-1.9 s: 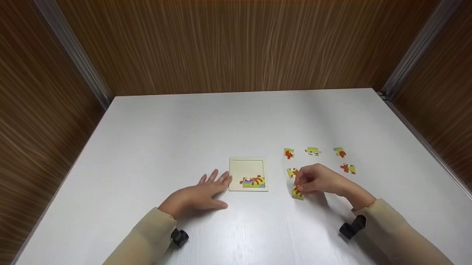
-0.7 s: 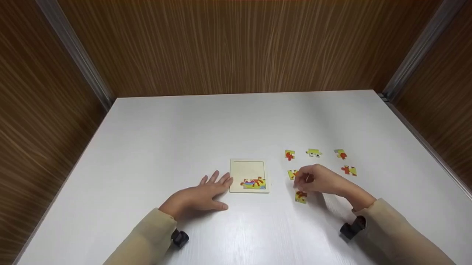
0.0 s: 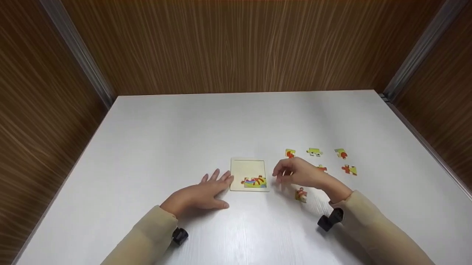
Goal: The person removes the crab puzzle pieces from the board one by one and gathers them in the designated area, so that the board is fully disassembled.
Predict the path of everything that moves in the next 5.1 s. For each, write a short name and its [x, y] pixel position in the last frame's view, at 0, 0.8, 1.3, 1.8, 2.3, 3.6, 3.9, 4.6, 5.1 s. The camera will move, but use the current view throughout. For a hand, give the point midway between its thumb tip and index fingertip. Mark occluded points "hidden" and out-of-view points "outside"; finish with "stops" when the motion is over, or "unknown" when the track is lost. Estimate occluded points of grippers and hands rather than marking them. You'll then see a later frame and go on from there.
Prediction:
right hand: [280, 177] [254, 177] [252, 178] [250, 181] [251, 182] [251, 178] [252, 177] [254, 173] [259, 169]

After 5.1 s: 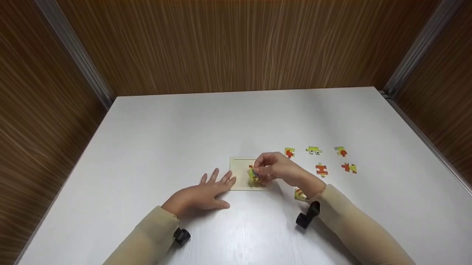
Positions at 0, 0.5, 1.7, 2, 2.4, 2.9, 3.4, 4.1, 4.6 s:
yellow and purple edge puzzle piece: [253, 174] [268, 170] [319, 176] [327, 184] [330, 192] stops
right hand: [257, 168] [273, 165] [321, 172] [329, 179] [329, 186] [330, 181] [325, 173] [305, 169] [288, 169]

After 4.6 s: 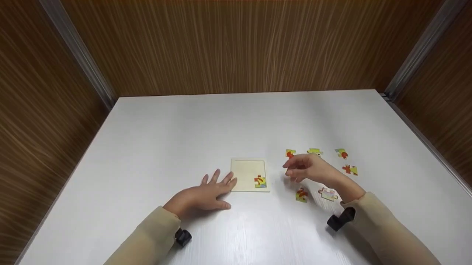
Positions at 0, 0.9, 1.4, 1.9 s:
right hand: [289, 170] [264, 173] [263, 180] [265, 178]

